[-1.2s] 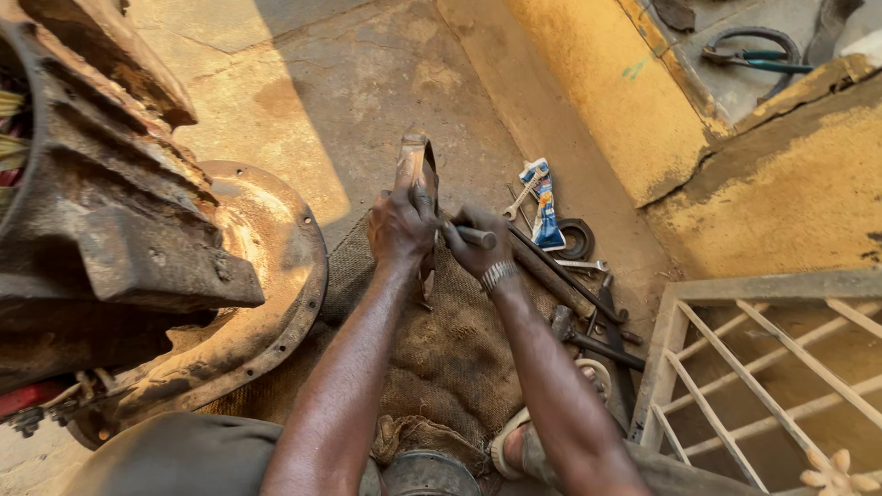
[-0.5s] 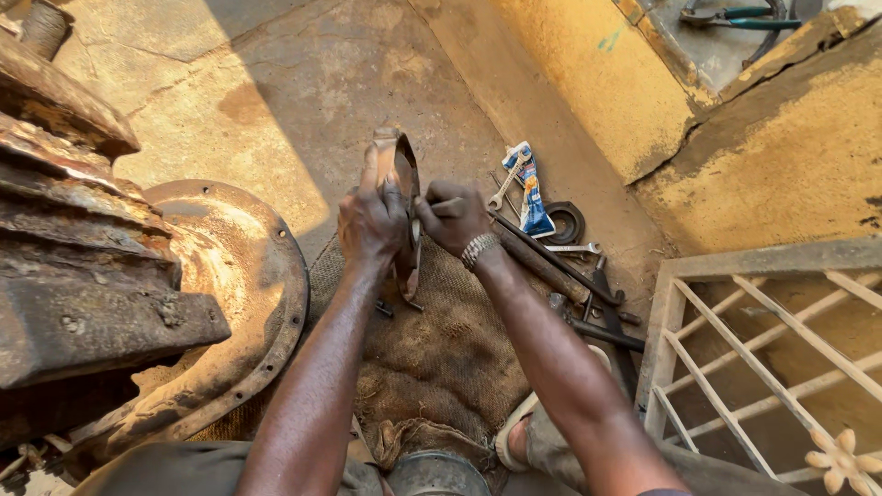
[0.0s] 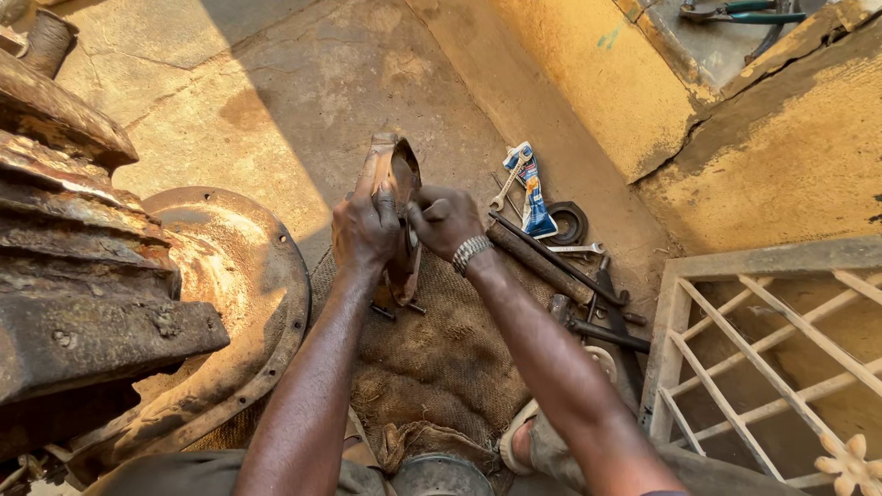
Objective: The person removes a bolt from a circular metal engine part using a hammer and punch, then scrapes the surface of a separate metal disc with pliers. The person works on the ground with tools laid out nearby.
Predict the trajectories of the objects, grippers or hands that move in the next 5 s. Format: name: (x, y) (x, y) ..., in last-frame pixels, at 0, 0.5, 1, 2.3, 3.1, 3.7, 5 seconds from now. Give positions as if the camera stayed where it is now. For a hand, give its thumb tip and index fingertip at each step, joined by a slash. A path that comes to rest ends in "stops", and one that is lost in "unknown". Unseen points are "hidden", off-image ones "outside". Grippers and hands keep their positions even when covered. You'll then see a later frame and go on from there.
rusty round metal engine plate: (402, 207) (404, 213) (402, 213) (411, 206) (418, 185) (425, 191) (421, 196)
blue steel punch: (431, 212) (440, 224) (442, 225) (456, 226) (466, 226) (473, 236) (477, 234)
left hand: (384, 180)/(368, 154) (388, 193)/(384, 167) (384, 184)/(387, 189) (400, 171)/(397, 181) (415, 138)/(406, 126) (421, 134)/(418, 147) (414, 123)/(412, 135)
right hand: (411, 199)/(422, 213) (421, 206)/(430, 220) (423, 204)/(430, 217) (441, 211)/(447, 225) (445, 216)/(457, 225) (456, 224)/(465, 235) (462, 215)/(468, 229)

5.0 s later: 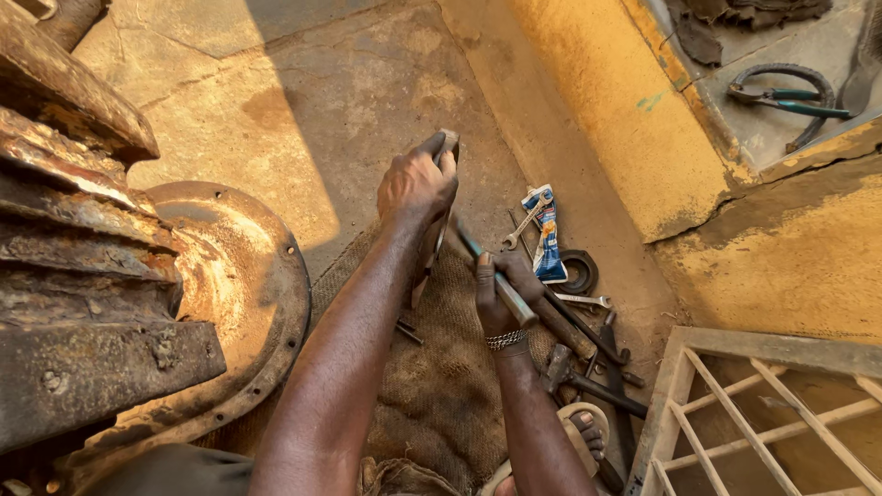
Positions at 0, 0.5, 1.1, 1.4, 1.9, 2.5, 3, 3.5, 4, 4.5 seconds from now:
rusty round metal engine plate: (438, 223) (437, 224) (430, 214) (425, 210) (424, 208) (422, 207) (414, 206) (419, 221) (413, 248) (417, 247)
blue steel punch: (492, 273) (493, 272) (471, 266) (471, 263) (475, 253) (472, 248) (475, 243) (475, 256) (479, 287) (471, 295)
left hand: (444, 151)/(438, 161) (446, 151)/(445, 150) (435, 136)/(429, 126) (431, 124)/(426, 116) (425, 117)/(424, 112) (426, 108)/(425, 109) (414, 104)/(406, 109) (416, 137)/(412, 128) (394, 201)/(375, 177) (410, 236)/(398, 206)
right hand: (479, 252)/(483, 266) (479, 251)/(483, 264) (460, 254)/(464, 259) (463, 252)/(469, 258) (463, 237)/(468, 244) (460, 232)/(465, 240) (463, 228)/(467, 235) (461, 240)/(467, 249) (461, 267)/(464, 277) (454, 282)/(462, 292)

